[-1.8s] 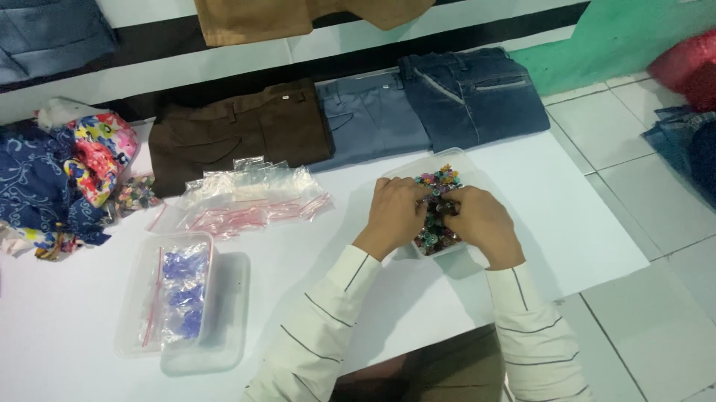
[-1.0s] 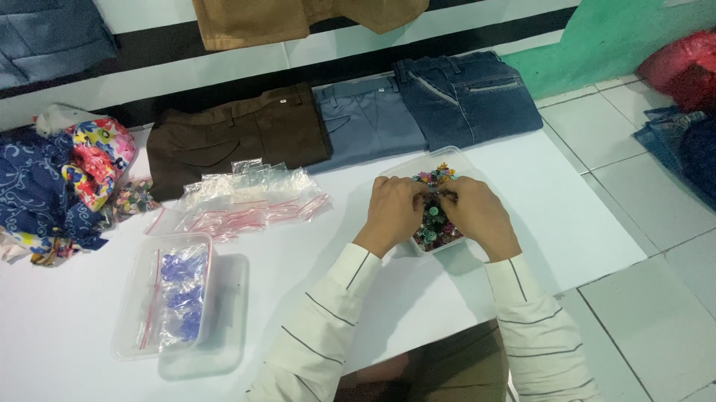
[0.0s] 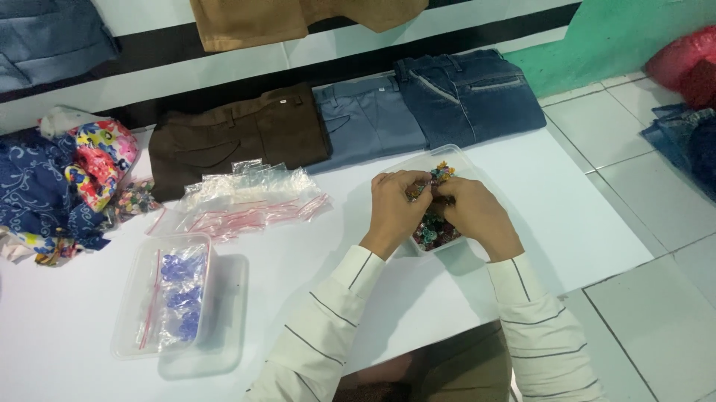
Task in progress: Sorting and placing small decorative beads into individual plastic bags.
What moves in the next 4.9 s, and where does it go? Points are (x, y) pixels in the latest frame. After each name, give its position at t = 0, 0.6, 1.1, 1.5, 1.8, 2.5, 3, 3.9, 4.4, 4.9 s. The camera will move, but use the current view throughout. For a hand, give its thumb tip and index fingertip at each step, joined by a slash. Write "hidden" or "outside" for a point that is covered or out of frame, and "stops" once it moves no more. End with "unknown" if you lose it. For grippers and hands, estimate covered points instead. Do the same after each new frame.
translucent purple bead: hidden hidden (328, 217) (306, 238) stops
translucent purple bead: hidden hidden (341, 216) (309, 239) (310, 237) stops
left hand: (428, 187)/(430, 176) (410, 186)/(411, 163) (328, 222)/(325, 211) (303, 243)/(305, 235) (304, 245)/(305, 234) (307, 249)/(306, 238) (310, 246)/(311, 236) (308, 248)/(311, 235) (307, 247)/(310, 233) (324, 236)/(333, 220)
right hand: (449, 210)/(434, 193) (428, 201)/(433, 191) (341, 220)/(338, 213) (312, 240)/(310, 232) (314, 245)/(311, 232) (313, 244)/(312, 235) (314, 247)/(314, 234) (319, 245)/(320, 235) (317, 247)/(318, 237) (374, 253)/(366, 241)

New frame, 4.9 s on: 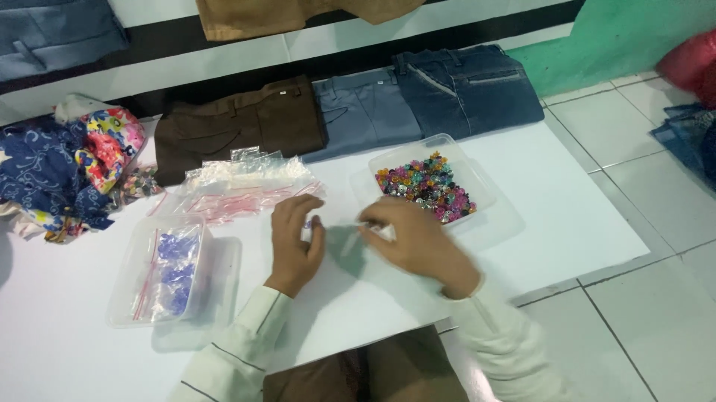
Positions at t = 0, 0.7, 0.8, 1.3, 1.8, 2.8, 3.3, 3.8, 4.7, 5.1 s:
translucent purple bead: hidden hidden hidden hidden hidden (396, 182) (393, 183) (391, 184) (297, 232) (292, 238)
translucent purple bead: hidden hidden hidden hidden hidden hidden hidden (396, 181) (296, 230) (295, 238)
left hand: (316, 219)/(324, 203) (405, 215)/(410, 202) (404, 214)/(410, 197) (375, 200)/(389, 189) (376, 200)/(389, 194) (396, 191)/(398, 172) (394, 192)/(398, 178) (389, 193)/(394, 176) (299, 237)/(298, 229) (292, 244)/(290, 232)
right hand: (363, 233)/(356, 223) (421, 215)/(435, 236) (419, 210)/(429, 223) (429, 190)/(420, 182) (441, 182)/(431, 173) (404, 183)/(400, 178) (423, 188)/(424, 185) (402, 187)/(398, 179) (306, 229)/(300, 225) (301, 246)/(301, 234)

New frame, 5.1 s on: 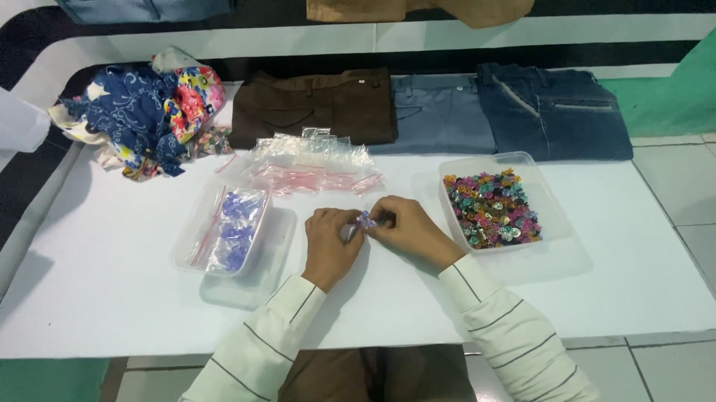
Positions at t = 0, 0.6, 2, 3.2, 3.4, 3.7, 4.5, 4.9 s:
left hand: (361, 229)/(361, 217) (361, 227)/(357, 213) (483, 199)/(494, 189) (493, 187)/(497, 177) (493, 193)/(496, 183) (489, 193)/(495, 182) (484, 193)/(495, 176) (483, 188)/(489, 177)
right hand: (370, 233)/(372, 222) (374, 227)/(373, 212) (528, 195)/(520, 183) (521, 191)/(515, 179) (509, 193)/(506, 182) (510, 195)/(504, 188) (505, 190)/(501, 181) (497, 193)/(492, 179)

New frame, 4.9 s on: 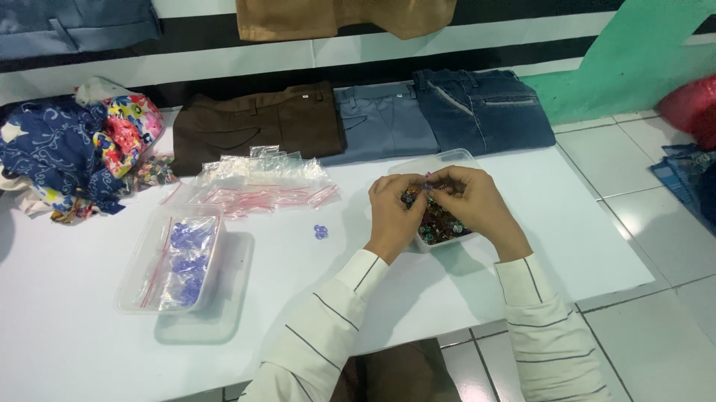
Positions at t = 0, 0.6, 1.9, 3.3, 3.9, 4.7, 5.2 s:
translucent purple bead: (425, 186) (391, 192) (306, 251) stops
translucent purple bead: (430, 186) (396, 190) (315, 250) stops
left hand: (422, 193)/(425, 181) (391, 197)/(394, 186) (303, 254)/(302, 248) (301, 258)/(304, 253) (300, 260)/(304, 245) (302, 257)/(302, 241) (300, 253)/(298, 242)
right hand: (434, 196)/(429, 183) (402, 196)/(394, 187) (320, 252)/(318, 242) (317, 255)/(313, 249) (321, 250)/(315, 241) (314, 257)/(313, 236) (315, 255)/(313, 238)

